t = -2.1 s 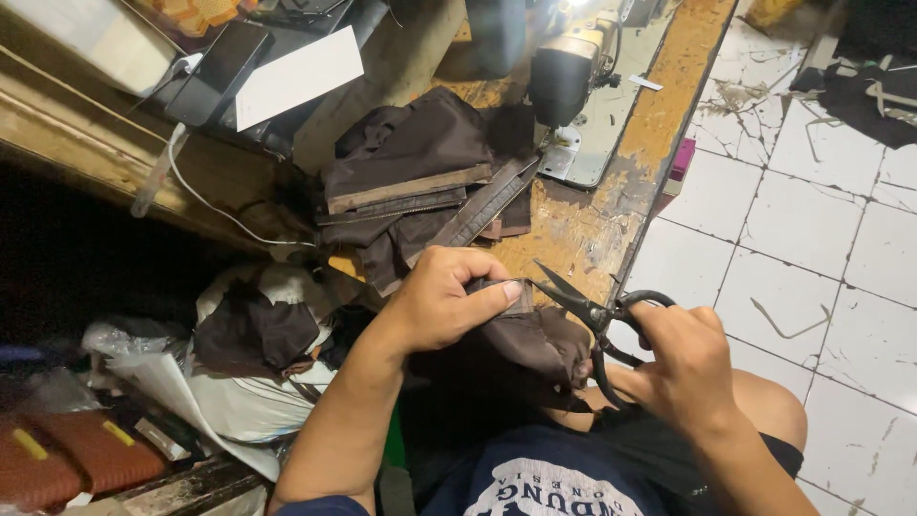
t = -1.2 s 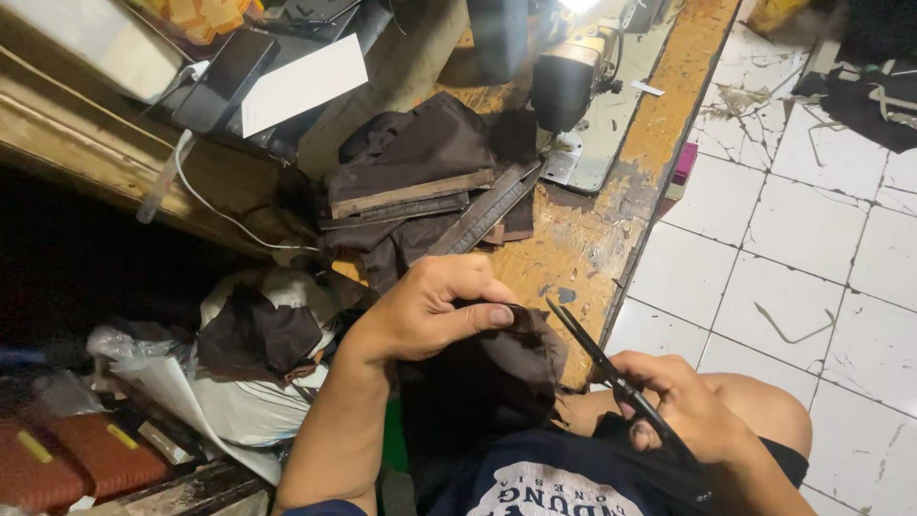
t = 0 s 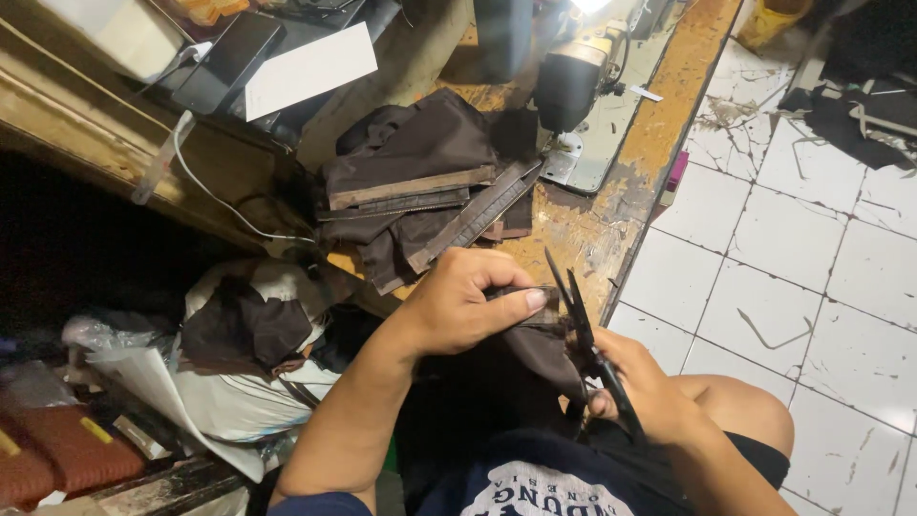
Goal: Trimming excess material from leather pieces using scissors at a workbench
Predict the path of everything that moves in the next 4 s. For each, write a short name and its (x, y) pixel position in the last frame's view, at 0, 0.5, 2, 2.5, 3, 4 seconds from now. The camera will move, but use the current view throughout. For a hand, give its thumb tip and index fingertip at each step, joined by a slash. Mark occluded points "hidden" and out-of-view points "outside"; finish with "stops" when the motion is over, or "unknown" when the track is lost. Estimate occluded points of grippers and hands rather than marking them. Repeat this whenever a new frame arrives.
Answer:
black-handled scissors: (587, 344) (581, 348) (581, 335) (580, 337) (579, 333) (574, 253)
brown zippered fabric and leather piece: (516, 355) (521, 352) (521, 349) (524, 352) (524, 353) (383, 378)
left hand: (541, 298)/(532, 308) (551, 297)/(542, 302) (548, 283)/(539, 289) (547, 280)/(534, 293) (548, 277)/(539, 288) (286, 360)/(328, 364)
right hand: (600, 401)/(549, 339) (597, 402)/(568, 376) (589, 382)/(592, 376) (578, 382)/(581, 376) (570, 382)/(578, 371) (582, 288)/(603, 262)

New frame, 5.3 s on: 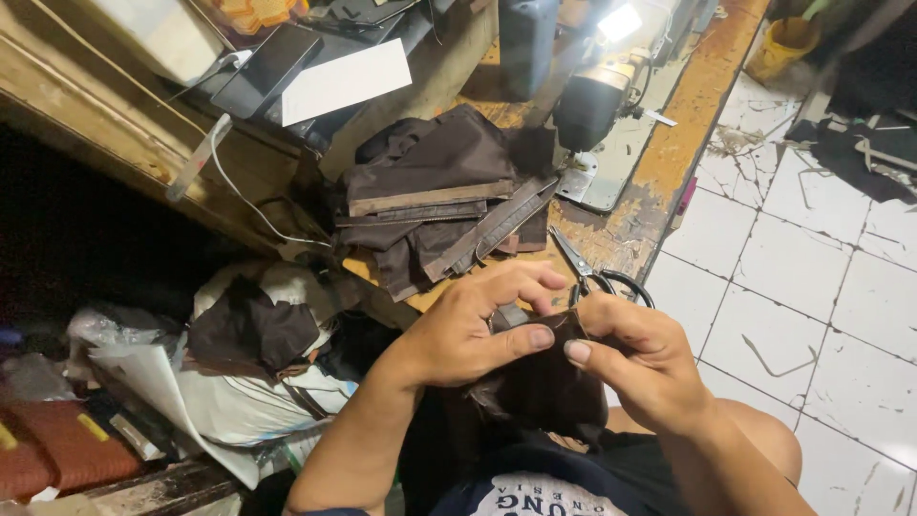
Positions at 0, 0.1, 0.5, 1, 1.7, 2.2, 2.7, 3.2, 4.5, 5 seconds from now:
black-handled scissors: (589, 274) (589, 274) (589, 274) (586, 276) (607, 359) (613, 363) (610, 360) (607, 352) (614, 332) (629, 322)
brown zippered fabric and leather piece: (537, 376) (540, 375) (562, 364) (485, 350) (518, 367) (520, 370) (525, 369) (533, 360) (544, 347) (548, 338)
left hand: (547, 334)/(550, 316) (549, 331)/(558, 310) (547, 310)/(557, 304) (496, 287)/(499, 285) (567, 312)/(565, 315) (569, 313)/(565, 317) (567, 310)/(562, 312) (570, 298)/(567, 301) (572, 286)/(568, 283) (570, 278)/(563, 270)
right hand: (571, 346)/(580, 353) (576, 344)/(600, 355) (597, 327)/(601, 339) (610, 322)/(619, 308) (617, 412)/(570, 324) (613, 413)/(578, 349) (614, 410)/(585, 373) (609, 402)/(577, 362) (592, 370)/(598, 341) (604, 363)/(669, 346)

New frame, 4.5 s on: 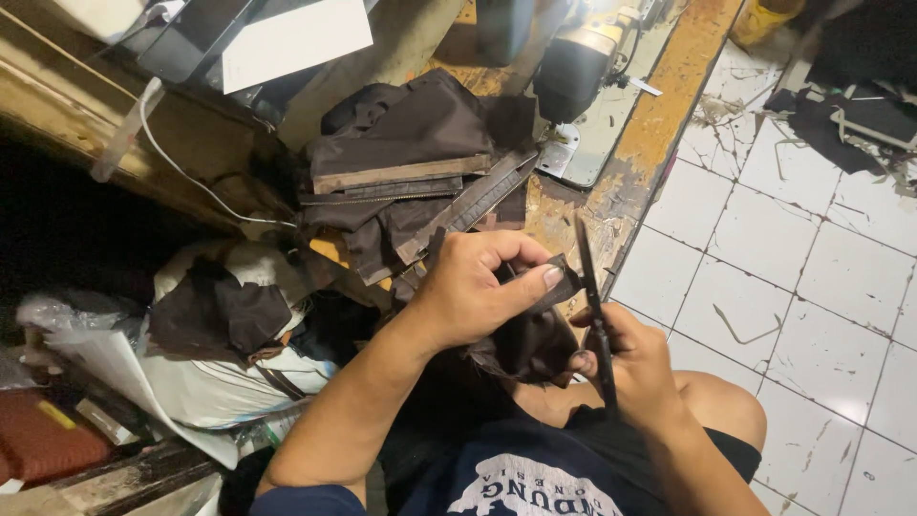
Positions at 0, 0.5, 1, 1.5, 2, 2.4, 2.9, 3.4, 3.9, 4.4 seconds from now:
black-handled scissors: (596, 318) (611, 307) (602, 303) (616, 351) (595, 369) (595, 373) (589, 366) (603, 315) (573, 281) (582, 277)
brown zippered fabric and leather piece: (523, 337) (529, 330) (527, 345) (531, 342) (512, 357) (513, 366) (500, 367) (455, 361) (191, 463) (38, 347)
left hand: (553, 272)/(549, 268) (551, 265)/(544, 254) (557, 280)/(548, 271) (517, 309)/(510, 276) (521, 335)/(508, 305) (526, 334)/(509, 308) (525, 329)/(512, 301) (459, 332)/(451, 292) outside outside
right hand: (572, 355)/(579, 324) (585, 348)/(650, 329) (586, 347)/(643, 321) (611, 416)/(597, 356) (619, 432)/(568, 378) (601, 430)/(572, 383) (589, 428)/(564, 375) (588, 358)/(578, 322) (573, 300)/(595, 290) (580, 299)/(605, 289)

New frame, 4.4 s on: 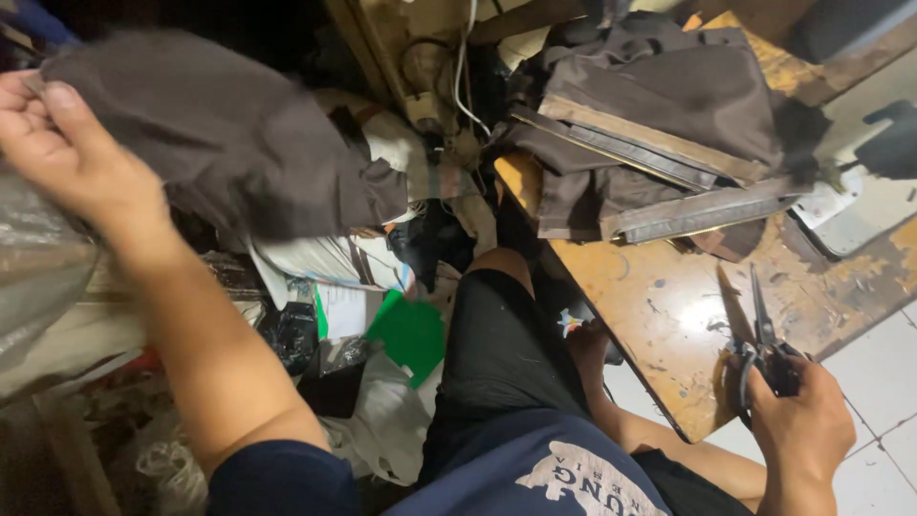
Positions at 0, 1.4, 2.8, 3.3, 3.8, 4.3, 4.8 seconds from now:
black-handled scissors: (765, 344) (757, 318) outside (763, 333) (814, 417) (816, 459) (814, 453)
brown zippered fabric and leather piece: (229, 143) (380, 188) stops
brown zippered fabric and leather piece: (659, 103) (669, 89) (783, 390) (712, 391) (716, 398) (720, 416) (723, 420)
left hand: (46, 96)/(30, 78) (715, 137)/(727, 121) (838, 347)/(848, 339) (830, 351)/(818, 342) (833, 368)/(816, 359) (824, 383)/(814, 381) (826, 379)/(814, 383)
right hand: (751, 366)/(777, 368) (727, 347)/(767, 343) outside/(892, 356) (742, 372)/(771, 364) (769, 449)/(765, 418) outside/(738, 399) outside/(758, 460)

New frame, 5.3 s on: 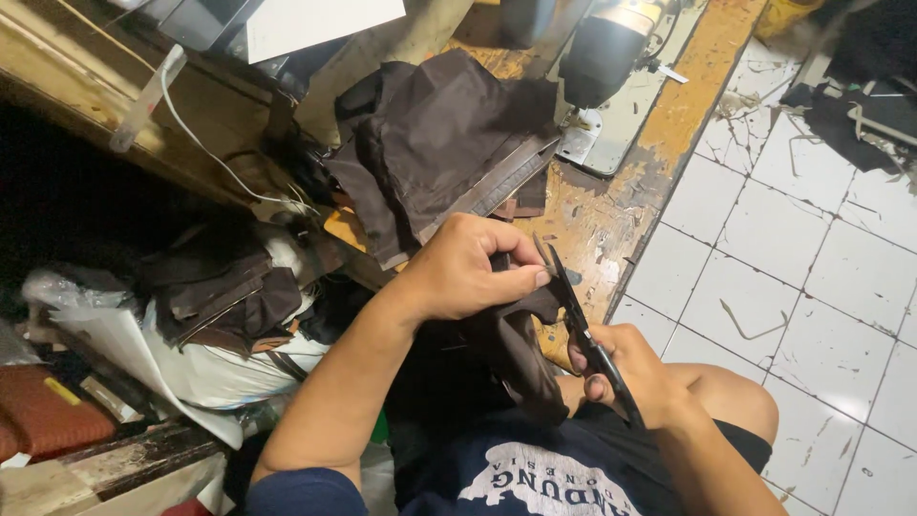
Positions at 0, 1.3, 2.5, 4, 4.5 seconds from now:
black-handled scissors: (585, 334) (584, 321) (597, 239) stops
brown zippered fabric and leather piece: (516, 341) (536, 337) (535, 247) (515, 355) (531, 349)
left hand: (542, 273)/(537, 277) (554, 264)/(551, 267) (531, 200)/(530, 191) (554, 341)/(550, 304) (573, 313)/(557, 309)
right hand: (582, 379)/(591, 372) (571, 368)/(585, 362) (504, 283)/(503, 279) (557, 307)/(559, 309) (577, 270)/(577, 278)

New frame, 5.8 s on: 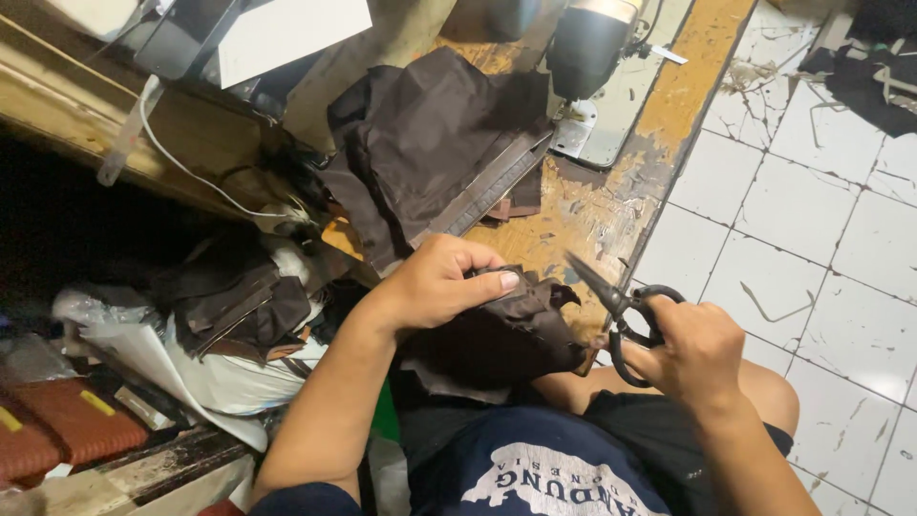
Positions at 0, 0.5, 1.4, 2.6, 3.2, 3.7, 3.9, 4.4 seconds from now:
black-handled scissors: (619, 304) (600, 305) (615, 360) (599, 373) (654, 320) (628, 324) (639, 326) (666, 313)
brown zippered fabric and leather piece: (502, 341) (506, 342) (511, 340) (516, 360) (523, 370) (548, 388) (550, 380) (542, 361)
left hand: (506, 280)/(501, 293) (524, 283)/(518, 294) (528, 299)/(535, 301) (535, 327)/(540, 329) (566, 330)/(571, 314) (561, 347)/(561, 320) (559, 331)/(567, 317) (547, 296)/(563, 272)
right hand: (605, 331)/(646, 313) (605, 324)/(644, 304) (620, 395)/(591, 361) (596, 420)/(577, 375) (579, 339)/(591, 317) (581, 324)/(585, 318) (585, 320)/(593, 315) (633, 344)/(603, 284)

